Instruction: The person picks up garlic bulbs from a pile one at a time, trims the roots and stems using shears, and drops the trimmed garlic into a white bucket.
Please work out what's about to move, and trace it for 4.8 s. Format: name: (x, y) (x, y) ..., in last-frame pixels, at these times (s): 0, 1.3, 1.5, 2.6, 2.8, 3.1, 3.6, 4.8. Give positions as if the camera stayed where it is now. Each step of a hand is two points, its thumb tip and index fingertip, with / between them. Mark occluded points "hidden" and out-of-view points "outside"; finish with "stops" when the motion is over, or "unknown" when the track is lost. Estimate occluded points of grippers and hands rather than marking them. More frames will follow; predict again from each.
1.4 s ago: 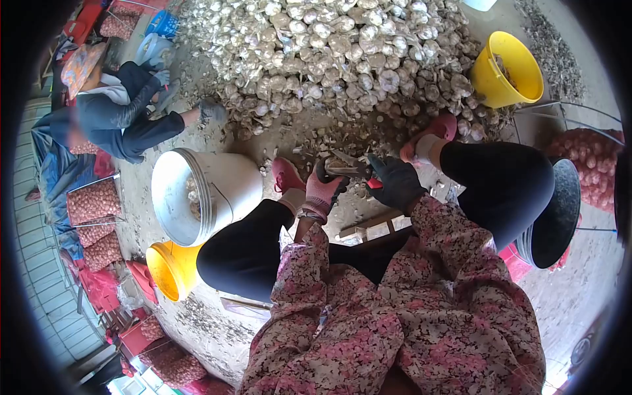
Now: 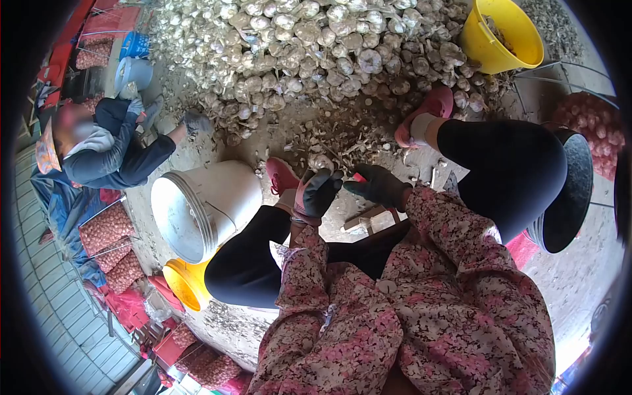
red-handled shears: (348, 176) (349, 143) (352, 154) (354, 174) (362, 175) (364, 169) (367, 122) (352, 161)
garlic bulb: hidden (318, 130) (320, 140) (325, 169) (332, 177) (267, 186) hidden hidden
left hand: (319, 177)/(323, 169) (327, 143)/(315, 123) (325, 153)/(306, 129) (337, 181)/(313, 162) (338, 188)/(317, 169) (269, 202)/(262, 182) (268, 117)/(259, 111) (330, 162)/(316, 140)
right hand: (348, 187)/(352, 176) (353, 167)/(361, 146) (353, 179)/(361, 162) (366, 187)/(366, 168) (372, 182)/(371, 171) (365, 182)/(373, 178) (366, 131)/(356, 140) (364, 176)/(373, 144)

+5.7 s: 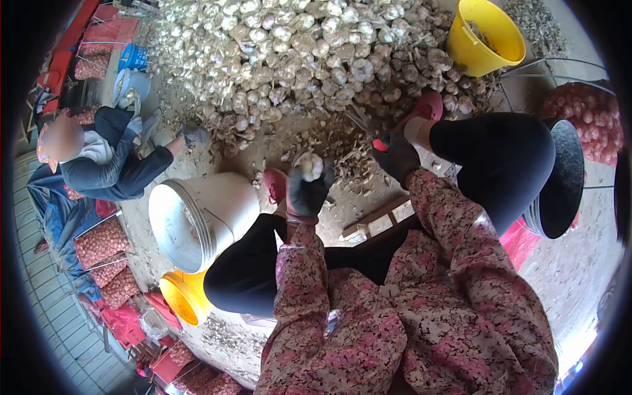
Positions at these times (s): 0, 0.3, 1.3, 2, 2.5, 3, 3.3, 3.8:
red-handled shears: (368, 132) (378, 91) (359, 148) (354, 171) (362, 165) (374, 116) (388, 136) (351, 136)
garlic bulb: (310, 165) (326, 176) (320, 169) (322, 200) (286, 205) hidden hidden hidden
large garlic bulb: (361, 70) (361, 70) (309, 144) (322, 176) (273, 179) hidden hidden hidden
garlic bulb: hidden hidden hidden hidden hidden hidden (337, 91) (325, 122)
left hand: (298, 168)/(307, 158) (307, 158)/(318, 158) (309, 155)/(307, 144) (322, 194)/(321, 170) (271, 202)/(271, 185) (284, 154)/(281, 145) (351, 102)/(336, 87) (316, 131)/(322, 120)
right hand: (376, 149)/(386, 139) (385, 105)/(405, 93) (359, 177)/(366, 162) (374, 184)/(371, 151) (369, 182)/(378, 170) (367, 135)/(372, 135) (377, 147)/(380, 147) (352, 161)/(354, 158)

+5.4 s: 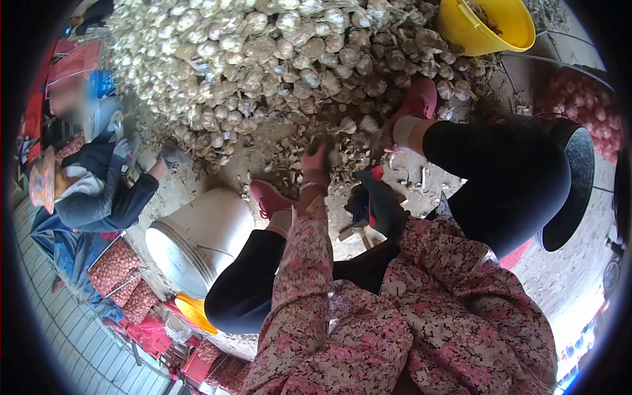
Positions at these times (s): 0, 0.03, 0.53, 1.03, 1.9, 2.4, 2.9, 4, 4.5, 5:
red-handled shears: (375, 164) (379, 161) (351, 150) (342, 194) (348, 171) (340, 161) (330, 173) (325, 196) (334, 201) (344, 181)
garlic bulb: (348, 125) (348, 125) (309, 133) (307, 184) hidden hidden hidden hidden hidden hidden
garlic bulb: hidden hidden hidden hidden hidden (260, 111) (293, 156) (284, 188) (295, 198) (263, 207)
left hand: (335, 154)/(328, 139) (341, 147)/(331, 132) (313, 144)/(312, 131) (314, 198)/(301, 176) (243, 163)/(246, 156) (256, 108)/(258, 103) (299, 167)/(284, 152) (301, 195)/(273, 180) (313, 204)/(291, 185) (247, 205)/(254, 197)
right hand: (362, 174)/(357, 180) (364, 171)/(360, 177) (354, 172)/(366, 147) (353, 212)/(357, 189) (341, 187)/(342, 196) (334, 181)/(344, 180) (335, 194)/(342, 174) (341, 213)/(346, 175) (347, 218)/(348, 197) (342, 201)/(353, 199)

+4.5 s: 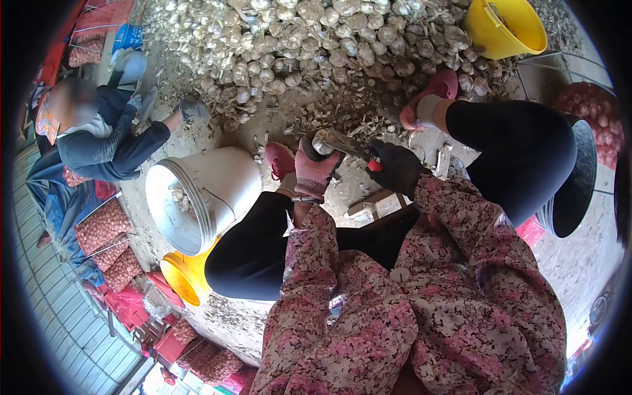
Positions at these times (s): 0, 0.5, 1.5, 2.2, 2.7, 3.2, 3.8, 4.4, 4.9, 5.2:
red-handled shears: (360, 152) (371, 138) (369, 120) (361, 145) (361, 154) (373, 146) (356, 160) (371, 130) (366, 122) (361, 125)
garlic bulb: (323, 142) (291, 142) hidden hidden hidden hidden hidden hidden hidden hidden
garlic bulb: hidden hidden (309, 88) (325, 136) (328, 145) (319, 143) (339, 170) hidden hidden hidden
garlic bulb: hidden hidden hidden hidden hidden hidden hidden hidden (281, 82) (305, 103)
left hand: (342, 149)/(321, 130) (275, 137)/(284, 129) (303, 75)/(298, 82) (334, 150)/(316, 126) (341, 157)/(319, 136) (332, 159)/(308, 132) (311, 145)/(336, 142) (259, 127)/(253, 117) (280, 86)/(278, 90) (309, 104)/(304, 101)
right hand: (372, 170)/(375, 150) (367, 156)/(376, 160) (364, 132)/(371, 127) (375, 167)/(377, 129) (372, 173)/(373, 147) (375, 157)/(379, 149) (363, 174)/(367, 153) (363, 141)/(366, 151) (359, 136)/(365, 138) (361, 139)/(372, 117)

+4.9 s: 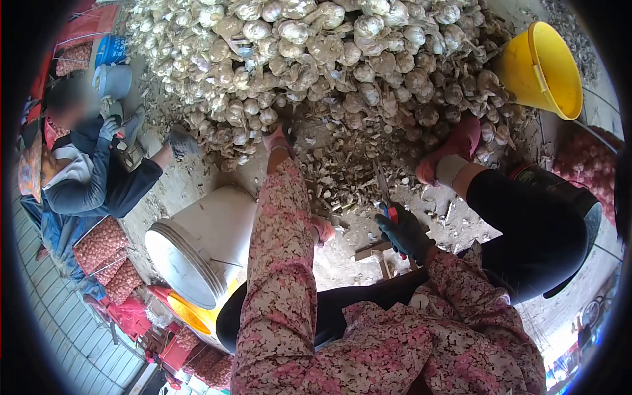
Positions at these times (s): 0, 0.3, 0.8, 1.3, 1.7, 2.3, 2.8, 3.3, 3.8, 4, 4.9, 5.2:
red-handled shears: (386, 198) (381, 207) (378, 248) (374, 247) (371, 247) (385, 225) (388, 207) (389, 194) (386, 219) (391, 233) (405, 200) (398, 192)
garlic bulb: (282, 118) (318, 171) (335, 225) (334, 236) (339, 233) (330, 254) hidden hidden hidden hidden hidden hidden
small garlic bulb: hidden (306, 133) (306, 133) (306, 133) (306, 133) (306, 133) (306, 133) (308, 127) (353, 204) (359, 234) hidden hidden
left hand: (282, 124)/(279, 125) (322, 176)/(315, 166) (349, 234)/(320, 213) (353, 250)/(323, 222) (356, 240)/(326, 224) (345, 261)/(317, 243) (281, 170)/(288, 165) (315, 127)/(302, 122) (367, 217)/(345, 194) (372, 244)/(354, 221) (347, 135)/(329, 117) (362, 107)/(343, 95)
right hand: (378, 218)/(382, 213) (380, 224)/(393, 196) (389, 264)/(397, 229) (384, 265)/(390, 230) (380, 268)/(387, 230) (391, 236)/(396, 227) (381, 226)/(384, 224) (383, 216)/(390, 198) (396, 236)/(405, 205) (397, 243)/(400, 223) (390, 212)/(390, 217) (393, 207)/(401, 193)

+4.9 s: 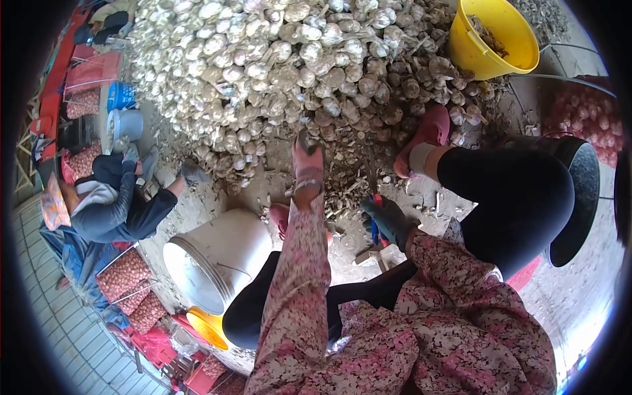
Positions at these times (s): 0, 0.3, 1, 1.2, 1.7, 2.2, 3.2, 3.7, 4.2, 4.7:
red-handled shears: (374, 190) (366, 183) (359, 210) (358, 217) (355, 221) (350, 233) (360, 201) (337, 159) (342, 221) (344, 231)
garlic bulb: hidden (322, 114) (324, 181) (328, 201) (307, 210) (320, 225) (193, 290) hidden hidden hidden
garlic bulb: hidden hidden hidden hidden hidden hidden hidden (321, 146) (312, 217) (311, 227)
left hand: (319, 145)/(303, 133) (331, 120)/(314, 113) (331, 191)/(318, 186) (331, 214)/(323, 205) (314, 215)/(299, 203) (336, 231)/(303, 216) (215, 269)/(219, 245) (299, 199)/(314, 195) (292, 215)/(320, 216) (330, 231)/(301, 218)
right hand: (361, 202)/(364, 208) (361, 196)/(371, 185) (357, 232)/(363, 215) (357, 240)/(362, 228) (356, 239)/(361, 220) (363, 249)/(364, 215) (357, 216)/(365, 206) (335, 173)/(348, 171) (348, 237)/(355, 224) (357, 245)/(355, 214)

